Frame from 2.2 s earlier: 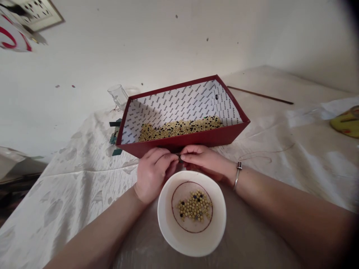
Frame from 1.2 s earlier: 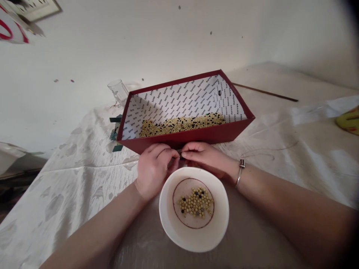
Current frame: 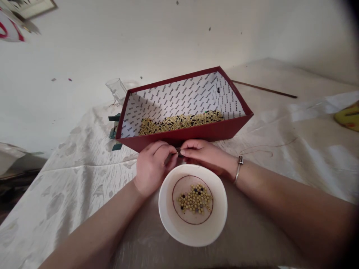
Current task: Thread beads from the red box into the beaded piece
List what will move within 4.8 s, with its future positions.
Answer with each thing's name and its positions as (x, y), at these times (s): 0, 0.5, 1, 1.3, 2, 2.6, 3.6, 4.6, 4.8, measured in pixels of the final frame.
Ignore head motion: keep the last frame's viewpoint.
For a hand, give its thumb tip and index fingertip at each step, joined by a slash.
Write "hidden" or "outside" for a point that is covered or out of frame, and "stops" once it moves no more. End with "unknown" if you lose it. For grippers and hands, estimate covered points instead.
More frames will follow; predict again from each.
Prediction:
small yellow bead: (178, 152) (179, 152) (179, 152) (176, 153) (170, 153) hidden hidden hidden hidden
left hand: (175, 155)/(176, 154) (175, 155)/(178, 150) (175, 154)/(177, 153) (175, 155)/(176, 154) (166, 157)/(168, 155) (158, 148)/(154, 133) (161, 148)/(156, 132) (152, 141)/(153, 139) (150, 141)/(152, 139)

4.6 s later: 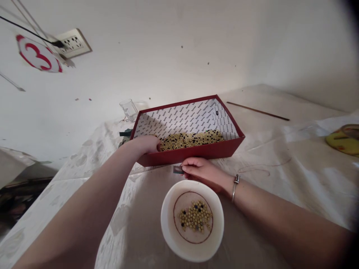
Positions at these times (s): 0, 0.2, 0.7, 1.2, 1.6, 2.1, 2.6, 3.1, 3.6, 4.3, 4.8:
small yellow bead: hidden hidden hidden hidden (159, 127) (170, 151) (180, 172) (179, 172) stops
left hand: (158, 156)/(158, 154) (155, 156)/(157, 154) (155, 156)/(158, 155) (161, 152)/(158, 153) (157, 135)/(155, 134) (176, 175)/(178, 170) (176, 176)/(179, 171) (176, 173)/(176, 171) (175, 174)/(176, 173) stops

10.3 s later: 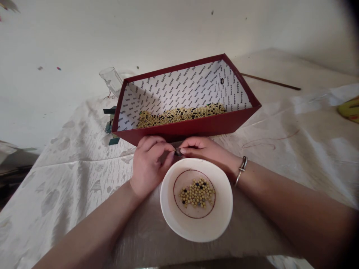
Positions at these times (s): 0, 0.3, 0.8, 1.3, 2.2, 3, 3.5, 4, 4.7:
left hand: (172, 153)/(174, 150) (171, 153)/(173, 149) (172, 153)/(173, 151) (173, 154)/(173, 151) (174, 155)/(175, 152) (171, 153)/(173, 150) (168, 152)/(170, 149) (171, 178)/(178, 174) (155, 130)/(158, 126)

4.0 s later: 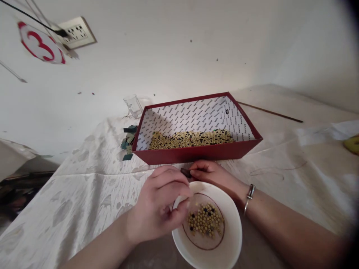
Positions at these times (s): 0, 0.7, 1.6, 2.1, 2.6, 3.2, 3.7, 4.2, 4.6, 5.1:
left hand: (184, 199)/(191, 196) (168, 150)/(171, 146) (169, 137)/(167, 138) (185, 175)/(190, 169) (185, 174)/(187, 170) (185, 176)/(185, 173) (184, 174)/(184, 173) (186, 175)/(186, 173) (183, 173)/(185, 171) (183, 173)/(185, 168)

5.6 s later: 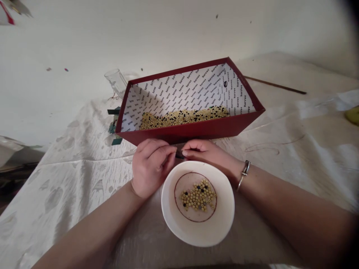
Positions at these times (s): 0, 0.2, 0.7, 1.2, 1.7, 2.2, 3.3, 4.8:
small yellow bead: (177, 150) (181, 152) (180, 153) (176, 155) (170, 157) (164, 159) hidden hidden
left hand: (174, 155)/(177, 150) (176, 159)/(181, 152) (177, 157)/(179, 154) (176, 157)/(177, 154) (176, 157)/(178, 154) (161, 164)/(163, 160) unknown

